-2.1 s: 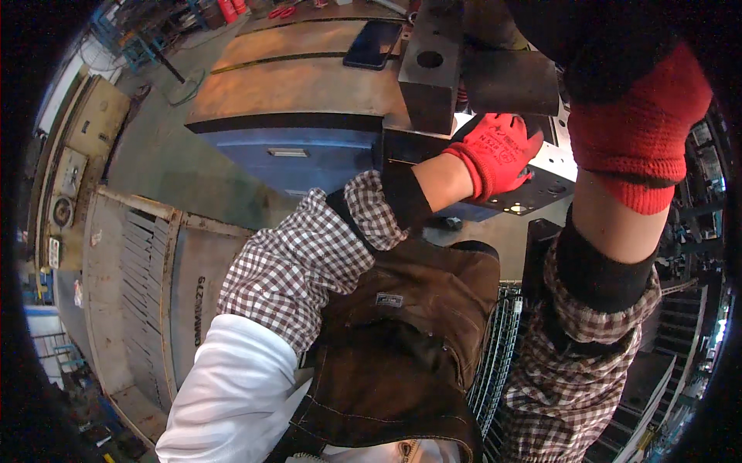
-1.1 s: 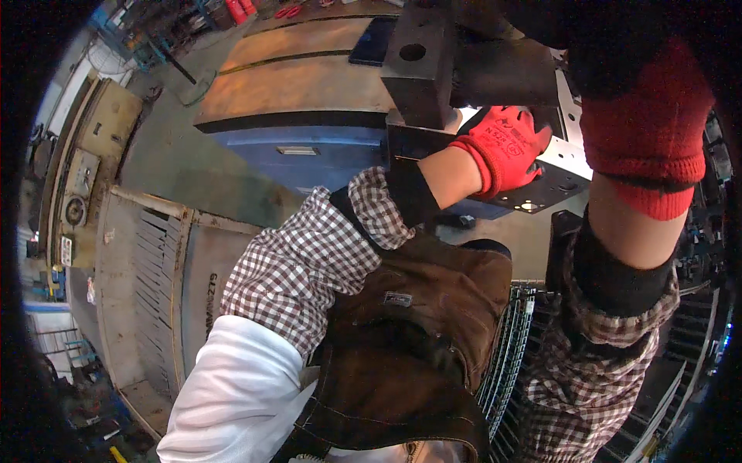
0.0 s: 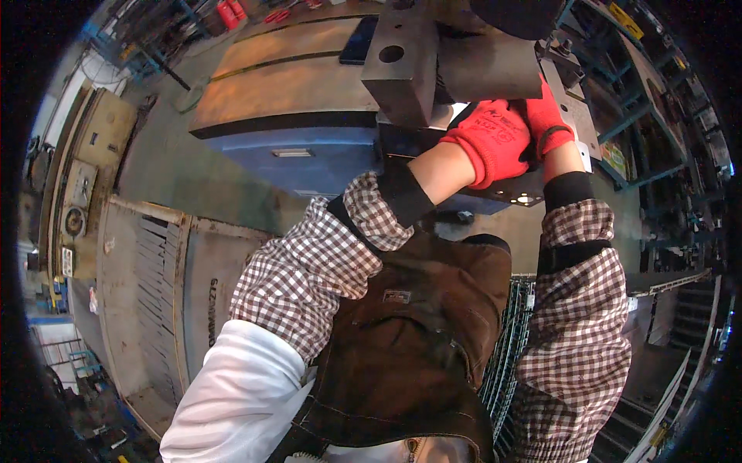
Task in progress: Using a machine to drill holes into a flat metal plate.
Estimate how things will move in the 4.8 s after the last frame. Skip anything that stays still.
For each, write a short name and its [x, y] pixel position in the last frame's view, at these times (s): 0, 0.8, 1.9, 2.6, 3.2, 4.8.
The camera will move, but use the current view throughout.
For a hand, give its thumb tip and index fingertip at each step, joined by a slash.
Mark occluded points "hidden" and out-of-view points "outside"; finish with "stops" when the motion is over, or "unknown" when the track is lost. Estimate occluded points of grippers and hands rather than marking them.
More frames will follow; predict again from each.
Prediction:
silver metal plate with holes: [510, 189] [510, 189] [509, 188] [537, 174] [530, 176] [534, 169]
drilling machine head on swing arm: [470, 35] [470, 35] [470, 35] outside outside hidden

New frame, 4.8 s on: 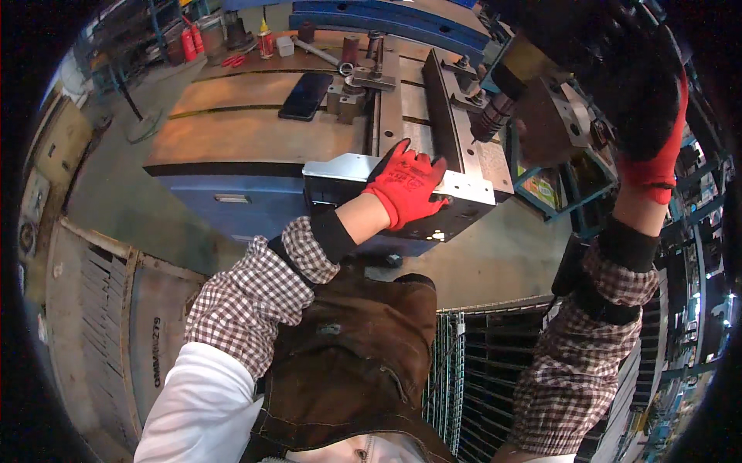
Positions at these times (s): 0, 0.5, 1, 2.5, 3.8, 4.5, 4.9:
silver metal plate with holes: [450, 208] [441, 210] [430, 215] [430, 220] stops
drilling machine head on swing arm: [539, 52] [540, 67] hidden [497, 115] [499, 111] [515, 107] [515, 107]
left hand: [439, 202]/[441, 163] [430, 202]/[433, 165] [420, 203]/[424, 169] [428, 206]/[430, 167] [430, 206]/[430, 169] [451, 208]/[453, 170] [442, 208]/[451, 166]

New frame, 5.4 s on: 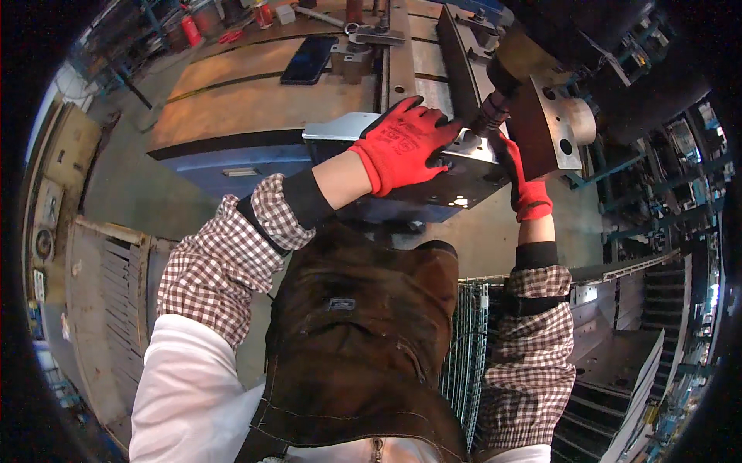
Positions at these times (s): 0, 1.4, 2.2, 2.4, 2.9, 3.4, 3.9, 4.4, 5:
silver metal plate with holes: [443, 185] [433, 181] [413, 171] [412, 172] [413, 178] [410, 180] [436, 163] [390, 189] [402, 80]
drilling machine head on swing arm: [533, 51] [533, 51] [461, 22] [464, 23] [469, 29] outside outside stops
left hand: [438, 166]/[459, 122] [426, 166]/[441, 123] [408, 158]/[420, 116] [408, 158]/[421, 117] [407, 162]/[425, 119] [404, 164]/[419, 122] [414, 162]/[428, 114] [272, 220]/[278, 183] [312, 58]/[328, 54]
right hand: [488, 139]/[496, 127] [531, 138]/[534, 129] [577, 22]/outside [575, 25]/outside [557, 32]/outside [604, 57]/[633, 33] [476, 186]/[484, 172] [496, 190]/[491, 196] [494, 79]/[497, 92]

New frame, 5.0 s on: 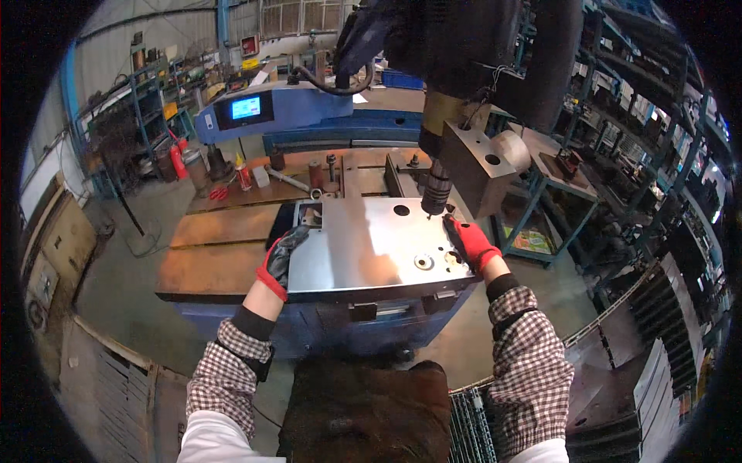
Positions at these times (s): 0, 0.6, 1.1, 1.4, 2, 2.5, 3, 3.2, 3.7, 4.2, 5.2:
drilling machine head on swing arm: [450, 102] [450, 102] [451, 112] [467, 107] [486, 132] [483, 154] [478, 166] [479, 167] [476, 168] [474, 170] [478, 175]
left hand: [302, 233]/[314, 228] [410, 302]/[408, 246] [411, 292]/[407, 249] [419, 291]/[418, 247] [429, 287]/[430, 240] unknown
right hand: [444, 221]/[449, 229] [443, 217]/[452, 227] [577, 26]/outside [534, 45]/[525, 13] [548, 90]/[551, 57] [539, 113]/[544, 78] [541, 118]/[535, 89] [536, 121]/[538, 85] [522, 137]/[538, 95] [523, 138]/[538, 93] [531, 138]/[546, 96]

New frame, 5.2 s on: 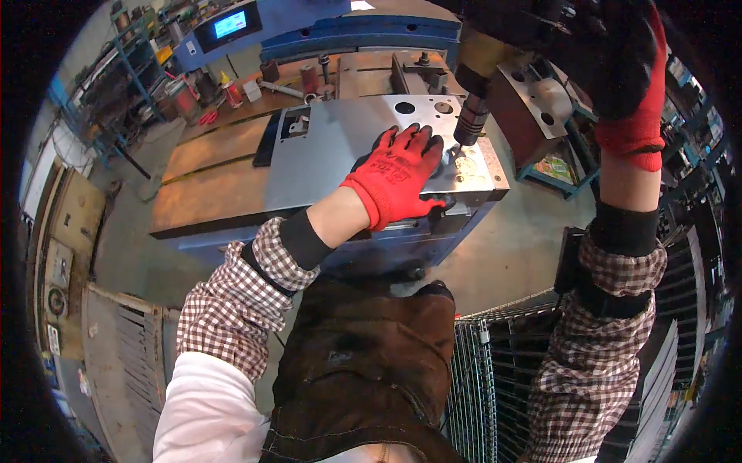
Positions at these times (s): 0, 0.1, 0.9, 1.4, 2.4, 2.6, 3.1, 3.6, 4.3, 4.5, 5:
drilling machine head on swing arm: [493, 49] [489, 46] [487, 46] [498, 49] [498, 49] [498, 49] [498, 49] [498, 49] [484, 39] [482, 38] [493, 43]
right hand: [570, 12]/outside [567, 9]/outside [607, 9]/outside [488, 158]/[489, 145] [481, 158]/[477, 147] [479, 158]/[477, 147] [479, 159]/[478, 146] [526, 153]/[514, 146] [638, 34]/outside [624, 28]/outside [608, 24]/[605, 10]

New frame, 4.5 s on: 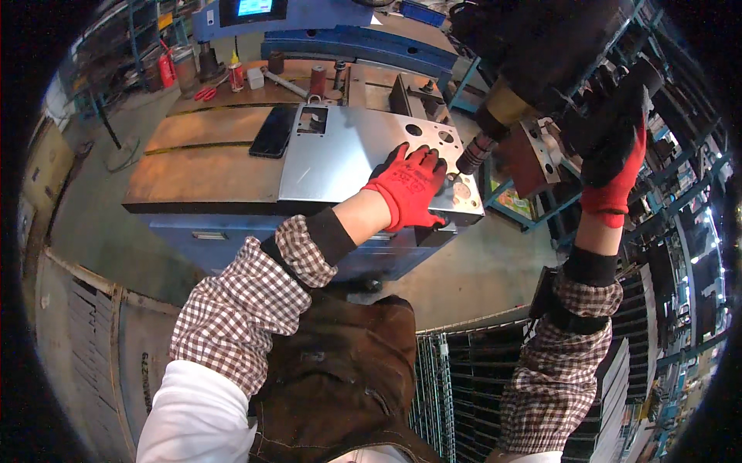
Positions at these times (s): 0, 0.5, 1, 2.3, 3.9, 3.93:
drilling machine head on swing arm: [517, 97] [517, 98] [522, 97] [512, 88] [523, 121] [524, 122]
right hand: [622, 113]/[624, 86] [609, 102]/[610, 89] [618, 102]/[617, 89] [608, 74]/[600, 50] [620, 124]/[633, 90] [623, 123]/[636, 91]

